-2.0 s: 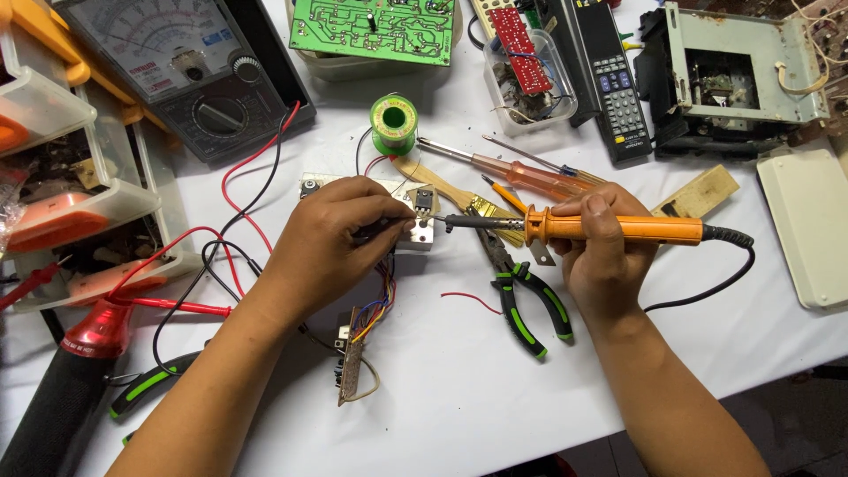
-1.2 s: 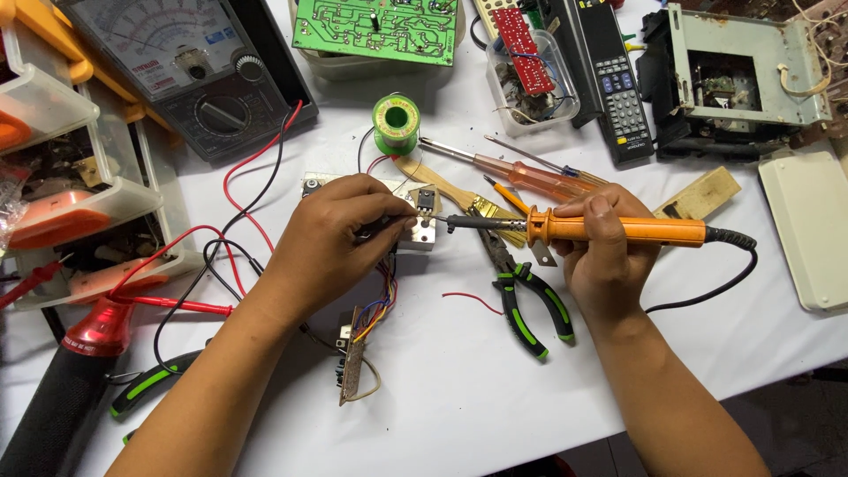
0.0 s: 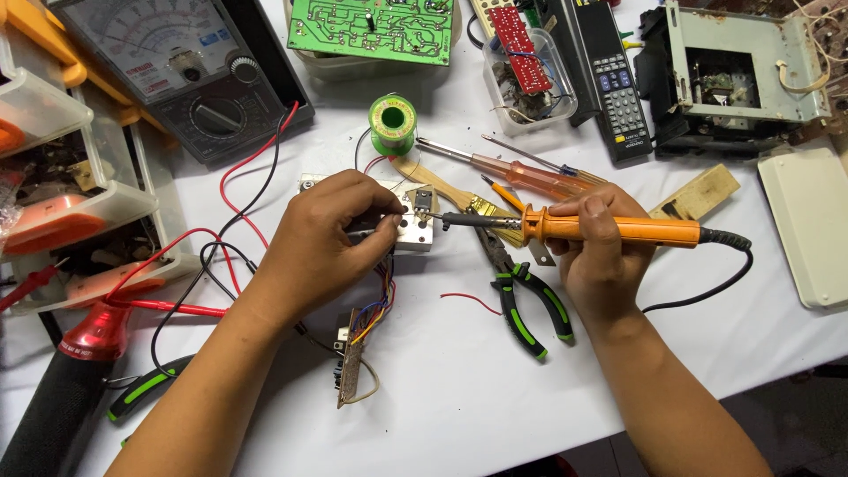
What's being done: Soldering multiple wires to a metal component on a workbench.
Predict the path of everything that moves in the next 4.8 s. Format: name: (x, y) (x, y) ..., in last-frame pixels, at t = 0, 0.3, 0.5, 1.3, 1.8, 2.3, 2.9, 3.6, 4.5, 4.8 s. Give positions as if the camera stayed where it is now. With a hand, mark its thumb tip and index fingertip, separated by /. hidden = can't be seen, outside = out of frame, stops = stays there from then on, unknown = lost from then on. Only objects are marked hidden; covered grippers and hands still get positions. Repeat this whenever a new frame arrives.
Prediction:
orange soldering iron: (564, 227) (560, 227) (560, 228) (562, 229) (564, 227) (564, 227) (563, 227) (564, 227) (550, 244) (550, 245)
right hand: (590, 204)/(561, 223) (587, 207)/(558, 223) (586, 205)/(558, 224) (589, 205)/(562, 224) (590, 204)/(562, 223) (591, 205)/(561, 222) (588, 204)/(562, 222) (591, 203)/(561, 223) (579, 230)/(552, 239) (578, 232)/(553, 239)

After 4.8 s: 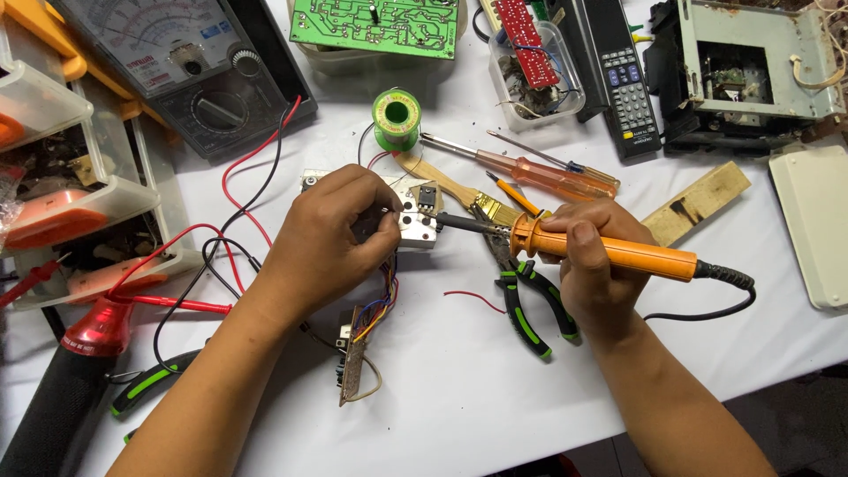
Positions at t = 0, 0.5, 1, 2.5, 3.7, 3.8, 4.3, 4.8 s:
left hand: (390, 213)/(394, 214) (392, 213)/(397, 212) (392, 213)/(400, 211) (404, 214)/(413, 204) stops
right hand: (584, 230)/(559, 237) (586, 229)/(557, 236) (586, 227)/(559, 235) (604, 215)/(577, 229) stops

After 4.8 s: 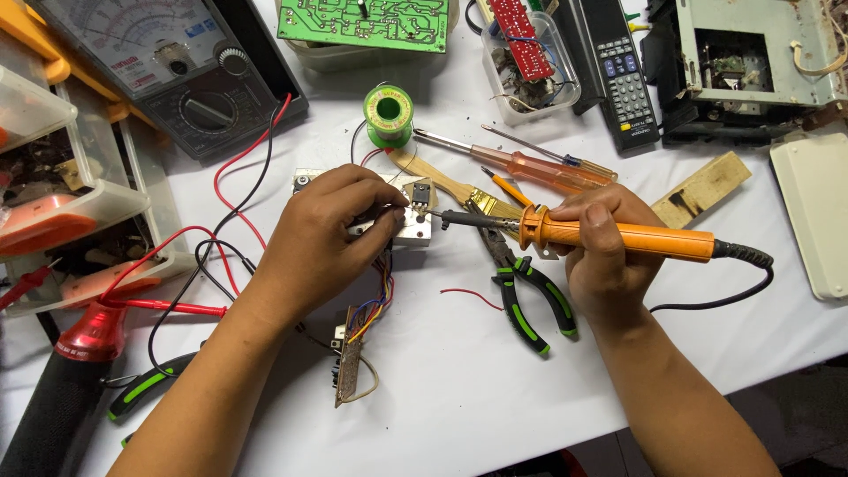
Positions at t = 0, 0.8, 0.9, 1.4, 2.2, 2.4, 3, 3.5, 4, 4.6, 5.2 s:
orange soldering iron: (566, 232) (589, 228) (595, 226) (598, 222) (601, 206) (603, 205) (602, 205) (587, 217) (595, 217) (665, 200) outside
thin strand of solder wire: (399, 176) (399, 178) (401, 179) (374, 167) (328, 156) (330, 158) stops
left hand: (394, 211)/(406, 202) (385, 199)/(394, 190) (377, 195)/(387, 182) (345, 174)/(356, 159) (293, 155)/(303, 139) (297, 158)/(305, 142) (297, 159)/(305, 144) (299, 159)/(310, 146) (300, 159)/(311, 147) (303, 163)/(313, 155) (303, 164)/(313, 158)
right hand: (604, 209)/(575, 222) (630, 206)/(601, 222) (641, 204)/(608, 219) (646, 204)/(616, 223) (636, 191)/(603, 205) (641, 190)/(606, 198) (645, 193)/(608, 201) (630, 209)/(603, 215) (643, 208)/(615, 213) (714, 188)/(684, 191) outside

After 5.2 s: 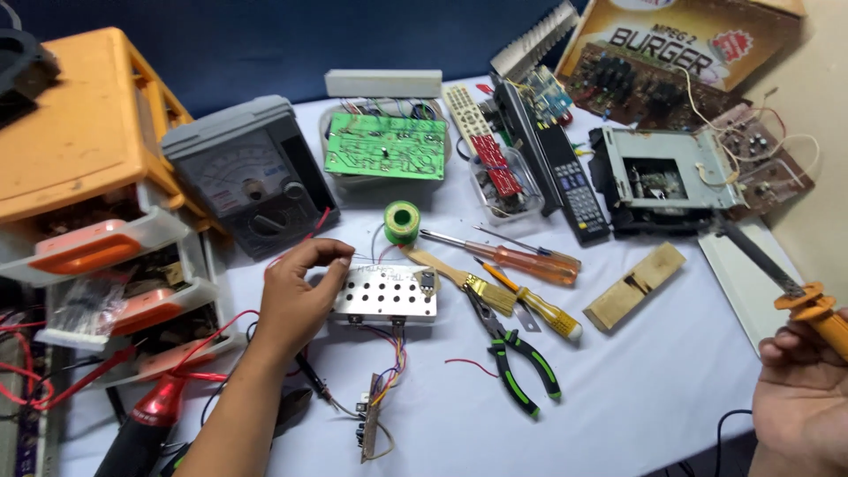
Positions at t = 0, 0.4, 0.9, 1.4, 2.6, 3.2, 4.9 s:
orange soldering iron: (822, 318) (742, 321) (691, 317) (685, 323) (680, 340) (681, 330) (662, 343)
left hand: (342, 260)/(350, 255) (345, 264)/(351, 257) (341, 262)/(348, 257) (341, 262)/(348, 256) (339, 263)/(346, 257) (342, 264)/(347, 256) (344, 298)/(333, 236)
right hand: outside/(830, 311) (794, 333)/(770, 336) (752, 324)/(724, 326) (762, 349)/(694, 360) (698, 383)/(708, 370) (693, 373)/(704, 352) (679, 371)/(714, 338)

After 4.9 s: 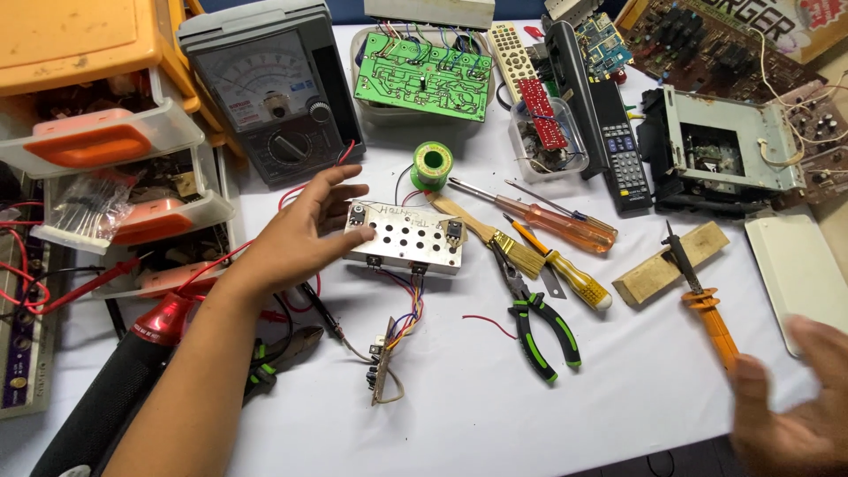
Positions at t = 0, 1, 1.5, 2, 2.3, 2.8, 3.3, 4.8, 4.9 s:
orange soldering iron: (706, 314) (706, 314) (706, 314) (706, 314) (707, 323) (768, 318) (687, 304) (774, 306) (798, 303)
perforated metal heatsink module: (404, 237) (418, 257) (416, 255) (418, 256) (416, 255) (415, 258) (410, 275) stops
small brown circuit board: (380, 360) (366, 358) (365, 364) (357, 385) stops
left hand: (368, 236)/(360, 169) (385, 243)/(380, 207) (381, 239)/(379, 206) (378, 231)/(381, 204) (376, 233)/(373, 212) (376, 238)/(377, 232) (457, 439)/(471, 390) (598, 445)/(619, 397) (513, 385)/(508, 351)
right hand: (724, 351)/(771, 320) (466, 314)/(466, 277) (493, 354)/(496, 342) (754, 366)/(777, 364) (713, 362)/(734, 360) (769, 346)/(765, 348) (683, 323)/(692, 310) (774, 320)/(757, 291) (798, 319)/(803, 264)

